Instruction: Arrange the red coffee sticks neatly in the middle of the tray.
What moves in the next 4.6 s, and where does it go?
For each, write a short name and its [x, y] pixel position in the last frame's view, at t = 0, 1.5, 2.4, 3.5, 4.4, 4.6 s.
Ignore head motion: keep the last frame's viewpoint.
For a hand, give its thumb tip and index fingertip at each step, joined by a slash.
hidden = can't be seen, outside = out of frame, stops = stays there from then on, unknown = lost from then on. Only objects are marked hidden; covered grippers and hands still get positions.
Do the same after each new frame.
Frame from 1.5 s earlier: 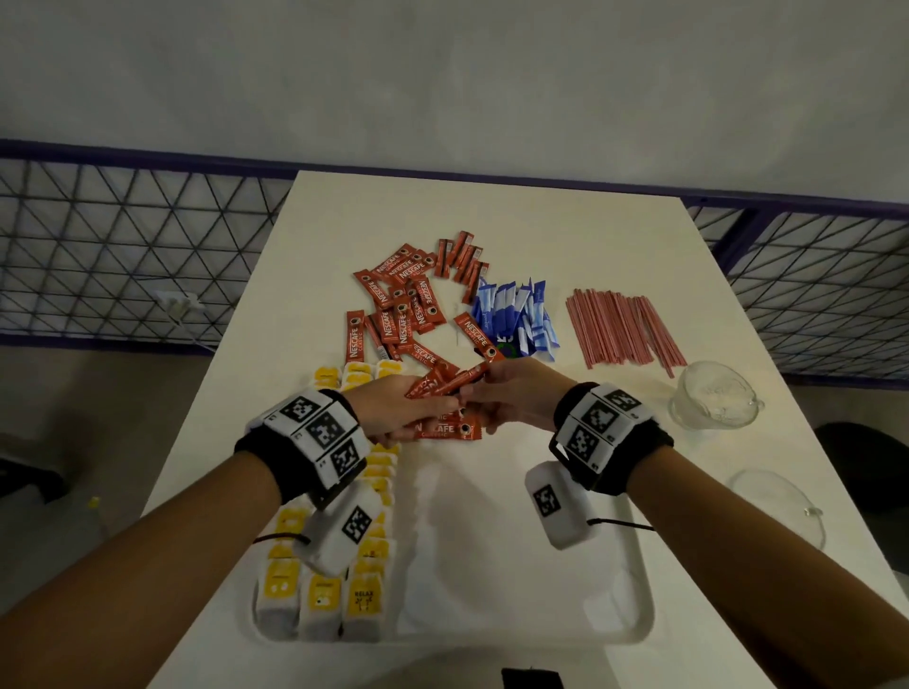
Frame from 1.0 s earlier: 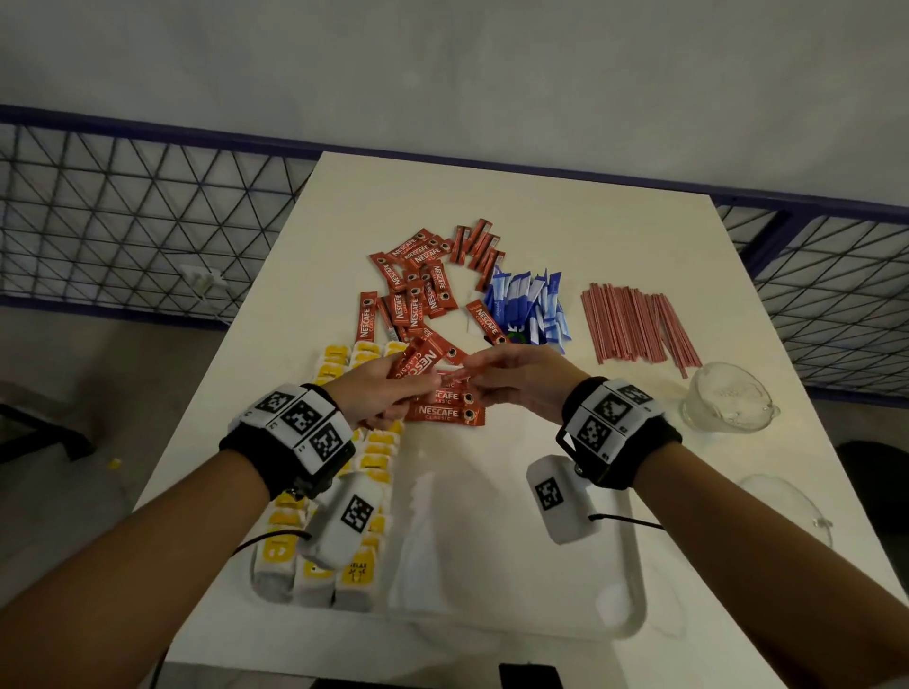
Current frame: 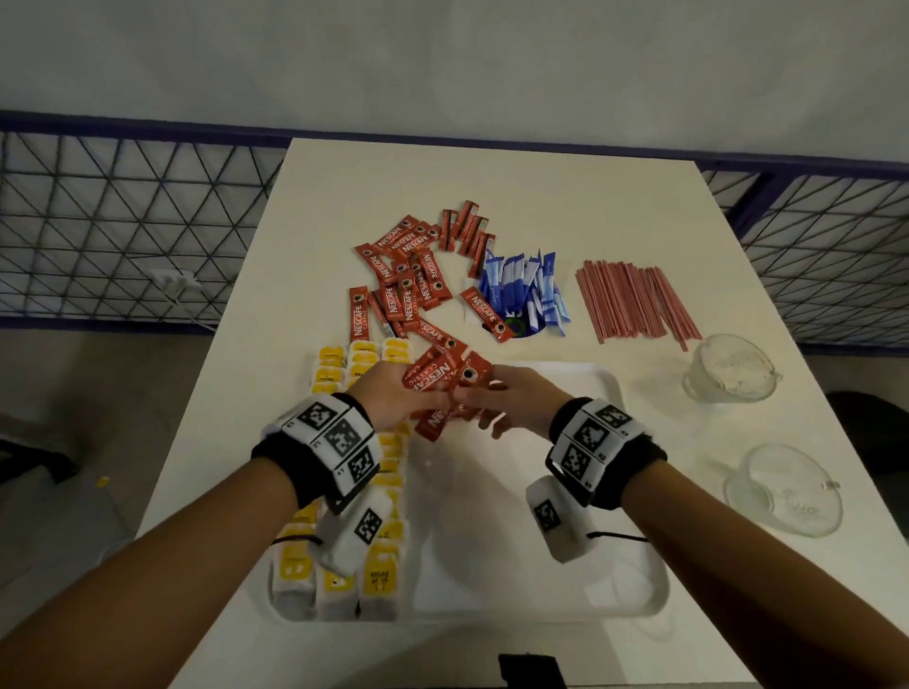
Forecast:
first bunch of red coffee sticks: [429, 375] [440, 412] [452, 407] [446, 404] hidden hidden
red Nescafe coffee stick: [454, 393] [455, 428] stops
red Nescafe coffee stick: hidden hidden hidden [455, 429] [456, 449] [455, 448]
left hand: [457, 394]/[440, 395] [453, 427]/[432, 400] [477, 431]/[476, 416] [468, 417]/[455, 411] [448, 453]/[433, 434] [447, 449]/[436, 420]
right hand: [454, 398]/[459, 398] [471, 433]/[495, 439] [465, 407]/[468, 390] [478, 407]/[483, 405] [488, 461]/[490, 454] [486, 459]/[491, 462]

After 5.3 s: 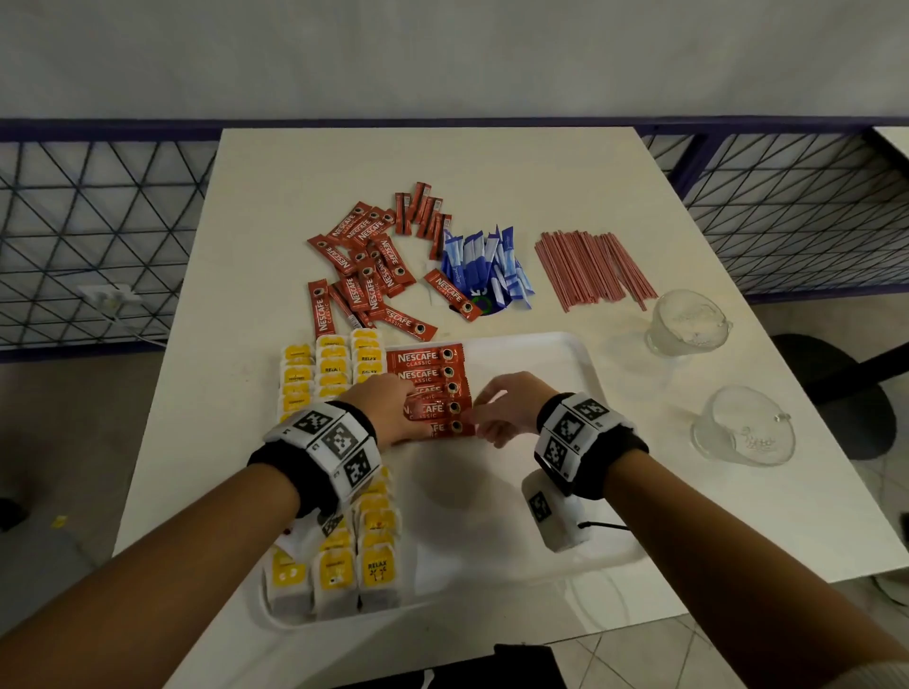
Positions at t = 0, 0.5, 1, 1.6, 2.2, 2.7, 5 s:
red Nescafe coffee stick: [422, 398] [418, 388] [432, 351] [452, 433] [444, 457] [437, 450] [436, 449]
left hand: [434, 423]/[414, 412] [442, 385]/[430, 405] [436, 356]/[435, 358] [445, 430]/[445, 412] [439, 452]/[423, 437] [438, 448]/[421, 432] [328, 292]/[321, 298]
right hand: [461, 420]/[473, 413] [437, 370]/[448, 373] [423, 394]/[446, 400] [492, 427]/[487, 423] [476, 461]/[483, 449] [473, 456]/[484, 446] [395, 280]/[400, 260]

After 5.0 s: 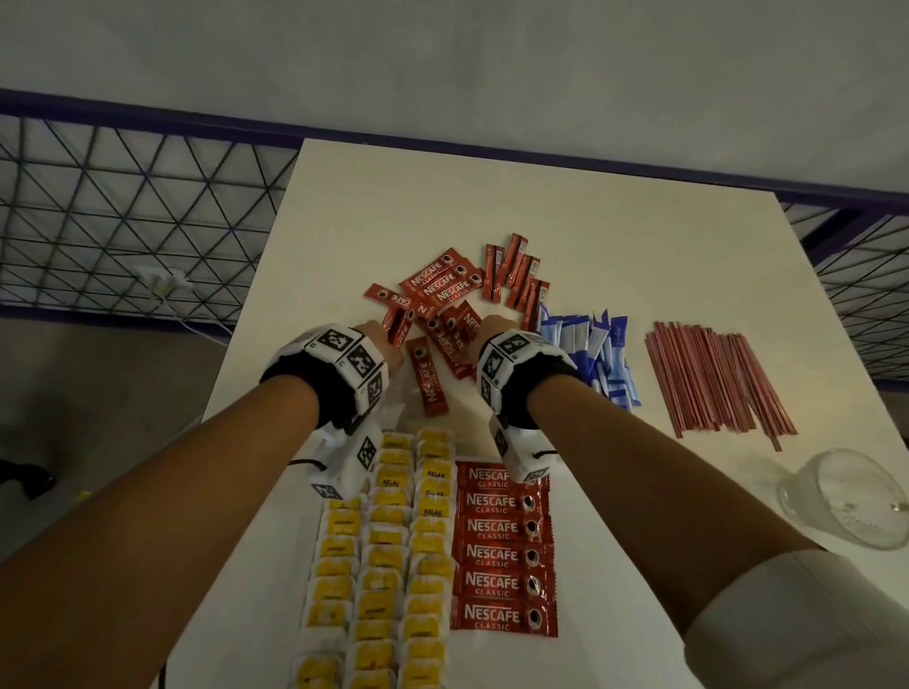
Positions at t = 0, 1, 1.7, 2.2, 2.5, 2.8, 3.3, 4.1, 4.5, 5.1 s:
second bunch of red coffee sticks: [430, 330] [494, 446] [471, 586] [490, 608] [488, 645] [485, 640] [497, 643] [513, 663] outside [408, 669]
red Nescafe coffee stick: hidden hidden [556, 511] [546, 582] [544, 653] [515, 669] [508, 646] [505, 638] stops
red Nescafe coffee stick: hidden hidden hidden hidden hidden hidden hidden hidden [520, 669] [533, 684]
left hand: [394, 360]/[383, 362] [566, 438]/[500, 391] [506, 501]/[497, 533] [524, 570]/[486, 621] [510, 622]/[480, 647] [489, 646]/[473, 616] [504, 658]/[465, 617] [548, 684]/[522, 662] outside [428, 673]/[419, 670]
right hand: [476, 365]/[483, 335] [474, 467]/[508, 486] [562, 540]/[554, 551] [566, 596]/[586, 618] [587, 663]/[598, 676] [543, 673]/outside [525, 661]/outside [535, 655]/[540, 623] [521, 635]/[539, 639] [576, 685]/[580, 673]

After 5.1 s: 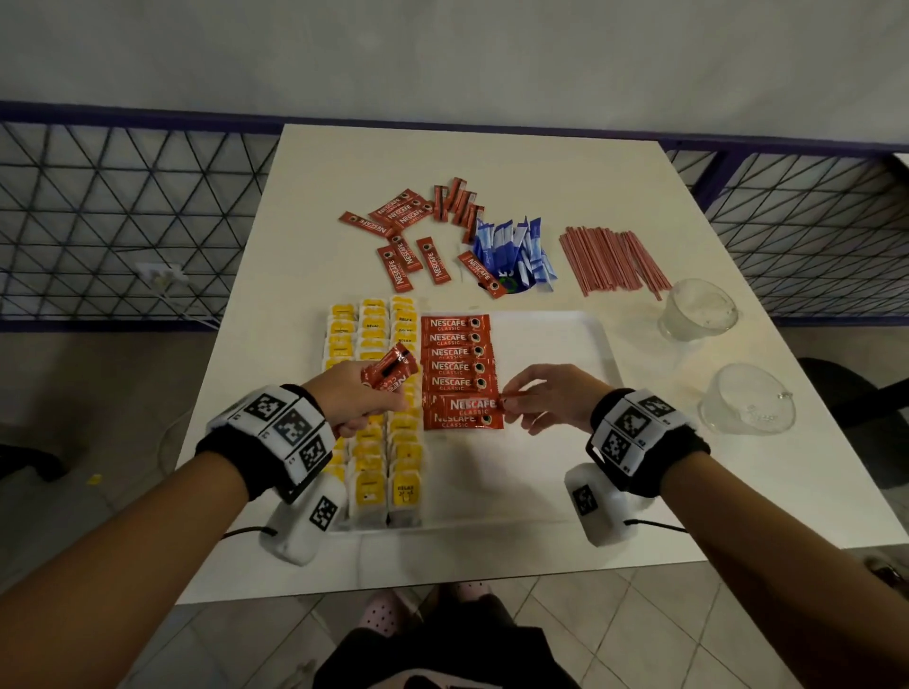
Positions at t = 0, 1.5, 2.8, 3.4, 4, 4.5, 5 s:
second bunch of red coffee sticks: [388, 369] [457, 417] [424, 388] [426, 384] [460, 414] [446, 406] [456, 427]
red Nescafe coffee stick: [476, 405] [470, 435] stops
red Nescafe coffee stick: hidden hidden [456, 387] [458, 421] [468, 456] stops
left hand: [406, 405]/[398, 397] [452, 441]/[437, 419] [459, 402]/[445, 422] [468, 399]/[440, 412] [477, 444]/[472, 434] [451, 422]/[443, 426] [459, 453]/[443, 431]
right hand: [505, 406]/[507, 398] [479, 436]/[508, 443] [460, 388]/[472, 378] [451, 424]/[462, 440] [506, 451]/[506, 446] [497, 463]/[510, 453] [495, 464]/[513, 456]

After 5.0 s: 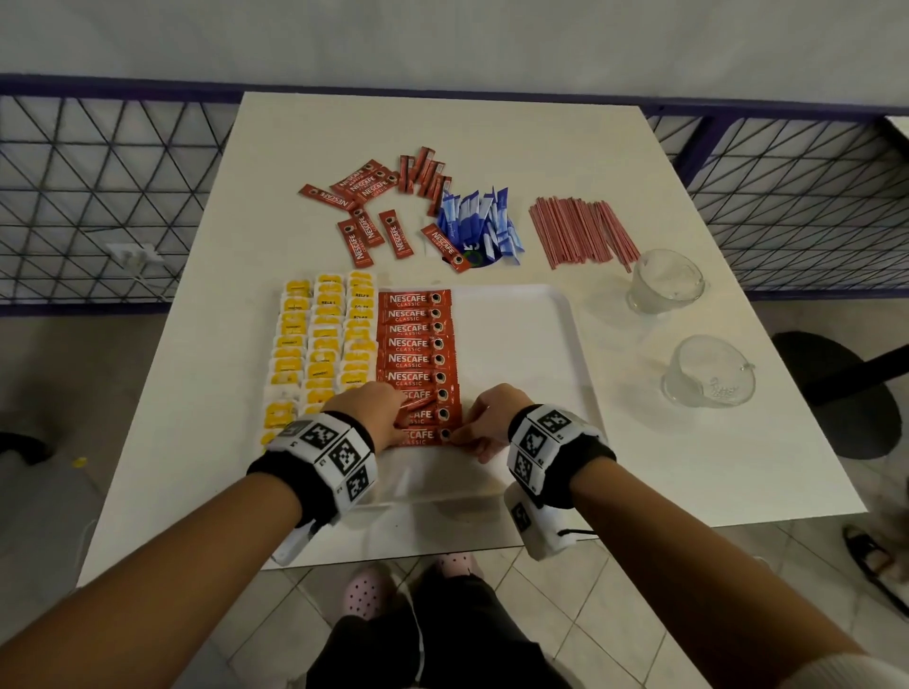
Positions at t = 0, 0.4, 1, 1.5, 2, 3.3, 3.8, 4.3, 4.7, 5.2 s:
second bunch of red coffee sticks: [412, 405] [410, 403] [367, 316] [345, 340] [363, 396] [406, 434] [412, 435] [411, 434] [401, 411] [350, 397]
red Nescafe coffee stick: hidden hidden hidden [357, 383] [399, 404] [425, 462] stops
left hand: [414, 430]/[401, 409] [412, 429]/[401, 410] [394, 293]/[387, 318] [376, 316]/[390, 344] [403, 398]/[394, 409] [414, 449]/[403, 434] [416, 455]/[404, 427] [418, 456]/[401, 431] [441, 428]/[428, 428] [392, 400]/[400, 400]
right hand: [450, 441]/[467, 432] [448, 437]/[466, 432] [367, 402]/[381, 391] [337, 406]/[348, 436] [392, 419]/[409, 406] [464, 467]/[465, 449] [458, 461]/[462, 445] [452, 456]/[466, 446] [418, 409]/[420, 392] [433, 399]/[440, 388]

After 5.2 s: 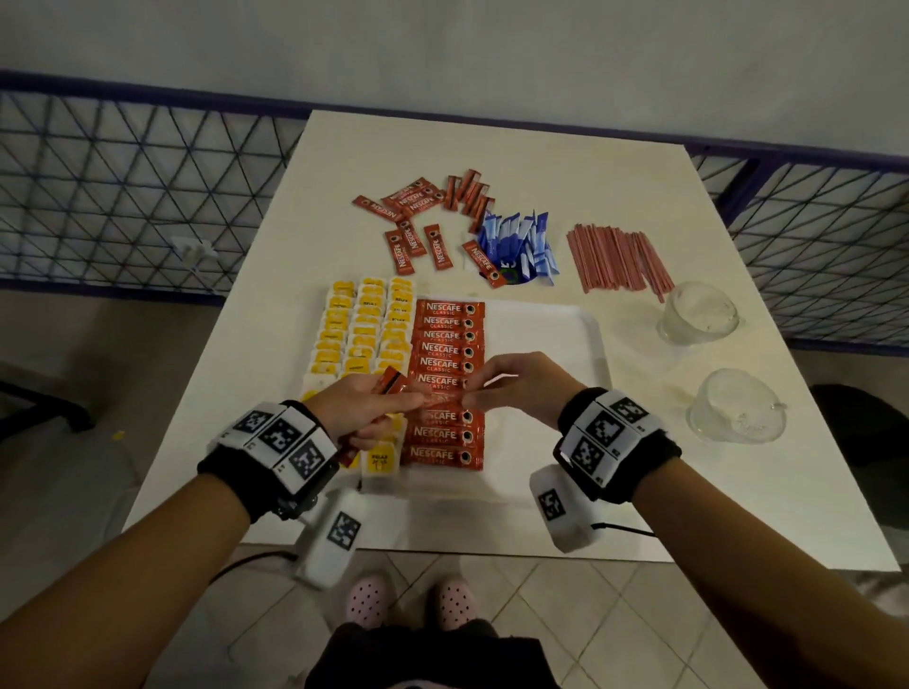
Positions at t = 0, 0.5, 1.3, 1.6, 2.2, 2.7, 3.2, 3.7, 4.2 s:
red Nescafe coffee stick: [442, 398] [447, 417] [444, 482] stops
red Nescafe coffee stick: hidden [392, 400] [414, 461] [414, 458] [434, 448] [443, 426] [443, 450] [447, 483] [443, 485]
left hand: [422, 396]/[429, 398] [430, 414]/[426, 406] [436, 478]/[428, 458] [434, 479]/[424, 454] [452, 473]/[440, 465] [428, 416]/[435, 432] [428, 444]/[434, 429] [435, 472]/[437, 460] [437, 473]/[439, 457]
right hand: [461, 400]/[469, 390] [475, 415]/[473, 402] [479, 483]/[488, 473] [479, 480]/[488, 468] [441, 461]/[447, 438] [472, 430]/[478, 425] [475, 452]/[471, 439] [479, 477]/[472, 466] [480, 481]/[475, 471]

